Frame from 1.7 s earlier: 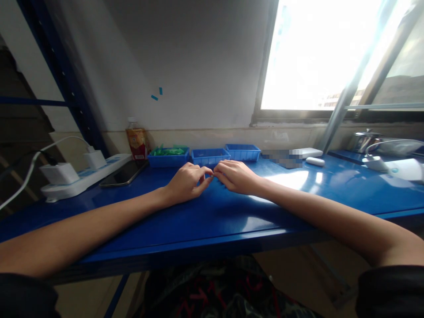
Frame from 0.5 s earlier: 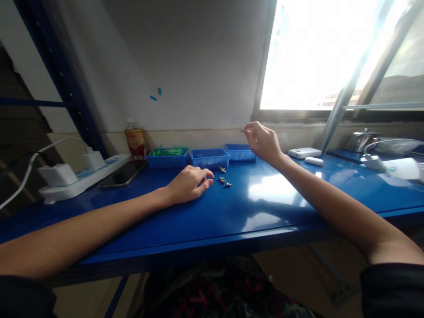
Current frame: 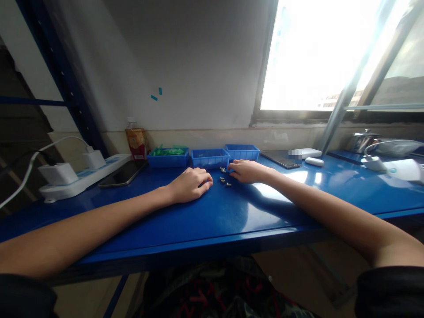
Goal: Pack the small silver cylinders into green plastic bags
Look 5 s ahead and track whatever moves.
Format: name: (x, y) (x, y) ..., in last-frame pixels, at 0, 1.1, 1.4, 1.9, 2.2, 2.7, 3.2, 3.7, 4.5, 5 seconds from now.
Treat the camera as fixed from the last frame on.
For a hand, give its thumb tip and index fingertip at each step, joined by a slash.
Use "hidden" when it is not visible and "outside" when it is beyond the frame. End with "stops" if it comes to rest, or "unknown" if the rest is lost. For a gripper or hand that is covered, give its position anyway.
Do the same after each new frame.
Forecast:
small silver cylinder: (223, 170) (220, 171) (214, 178) (212, 180) (213, 180) (212, 178) stops
left hand: (212, 184)/(211, 186) (212, 184)/(212, 184) (212, 183)/(213, 180) stops
right hand: (231, 175)/(228, 171) (221, 173)/(221, 172) (216, 181)/(216, 179) (214, 185)/(214, 180) (215, 184)/(214, 180) (215, 180)/(215, 178) stops

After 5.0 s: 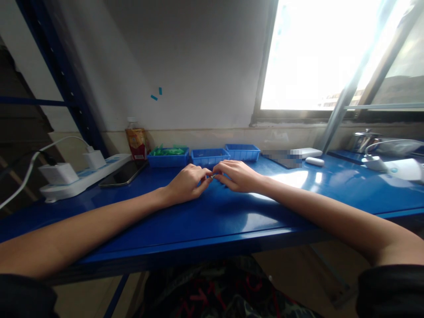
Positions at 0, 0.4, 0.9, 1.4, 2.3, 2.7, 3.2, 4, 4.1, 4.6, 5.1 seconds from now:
small silver cylinder: (214, 175) (214, 175) (214, 175) (245, 124) hidden hidden hidden hidden hidden hidden hidden
small silver cylinder: (228, 185) (228, 185) (228, 185) (228, 185) hidden hidden (221, 168) (214, 184) stops
small silver cylinder: (222, 180) (222, 180) (222, 180) (222, 180) (222, 180) (222, 180) (222, 180) (222, 180) (222, 180) (222, 180) (222, 166)
right hand: (216, 178)/(215, 176) (217, 177)/(215, 176) (217, 179)/(215, 177) (249, 128)/(246, 123) (223, 184)/(220, 185) (222, 187)/(220, 190) (222, 172)/(221, 171) (216, 185)/(217, 183) (214, 183)/(216, 183) (220, 166)/(224, 175) (224, 164)/(224, 163)

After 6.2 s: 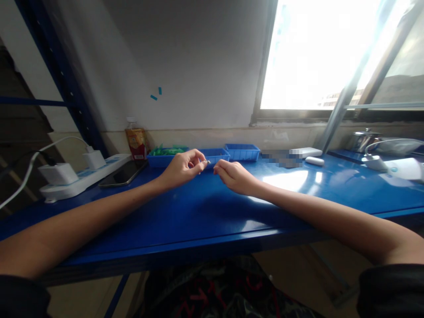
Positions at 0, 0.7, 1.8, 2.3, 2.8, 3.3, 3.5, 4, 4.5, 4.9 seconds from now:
small silver cylinder: (209, 162) (198, 159) hidden (210, 178) (214, 172) (218, 170) (215, 172) stops
left hand: (208, 164)/(204, 165) (199, 160)/(196, 163) (209, 182)/(208, 182) (210, 181)/(208, 179) (216, 171)/(212, 180) (214, 176)/(212, 170) (216, 181)/(214, 171) (214, 179)/(212, 177) (216, 176)/(215, 183) (214, 175)/(211, 189)
right hand: (216, 169)/(214, 175) (207, 176)/(209, 167) (235, 177)/(224, 170) (225, 169)/(221, 169) (217, 178)/(214, 171) (221, 164)/(221, 170) (218, 170)/(218, 176) (217, 171)/(219, 181) (218, 173)/(217, 175) (215, 175)/(218, 178)

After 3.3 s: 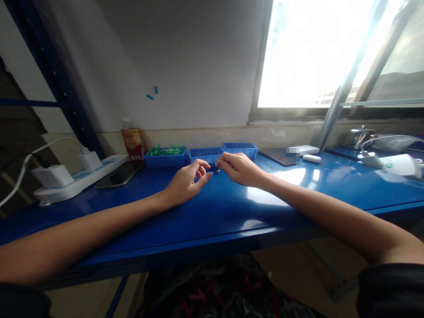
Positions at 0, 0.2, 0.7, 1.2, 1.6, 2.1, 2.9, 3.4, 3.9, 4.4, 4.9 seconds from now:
small silver cylinder: (216, 169) (213, 171) (212, 172) (213, 174) (211, 174) (211, 175) (209, 173) (217, 156) (226, 165) hidden hidden
left hand: (212, 175)/(209, 169) (213, 180)/(211, 170) (212, 178)/(210, 176) (214, 175)/(213, 182) (212, 174)/(209, 189) (212, 175)/(209, 188) (210, 171)/(205, 185) (207, 170)/(211, 174) (204, 173)/(207, 173) (209, 174)/(209, 176) (212, 174)/(211, 181)
right hand: (219, 163)/(219, 169) (215, 169)/(216, 176) (214, 170)/(217, 180) (215, 172)/(215, 174) (213, 174)/(216, 177) (214, 178)/(217, 178) (212, 176)/(211, 173) (221, 157)/(220, 158) (229, 159)/(228, 157) (213, 176)/(211, 176) (211, 174)/(208, 174)

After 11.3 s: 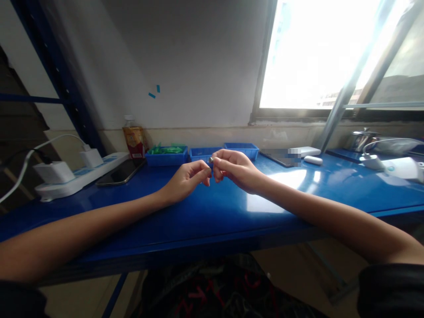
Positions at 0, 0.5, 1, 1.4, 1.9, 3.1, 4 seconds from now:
small silver cylinder: (211, 160) (211, 163) (211, 162) (212, 167) (212, 168) (211, 168) (230, 133)
left hand: (213, 170)/(210, 180) (208, 158)/(208, 178) (212, 167)/(208, 166) (212, 174)/(209, 168) (212, 174)/(209, 168) (216, 173)/(209, 170) (216, 177)/(212, 165)
right hand: (213, 159)/(212, 165) (211, 166)/(212, 164) (213, 162)/(210, 160) (214, 158)/(216, 167) (211, 162)/(218, 176) (210, 166)/(215, 173) (232, 136)/(231, 133)

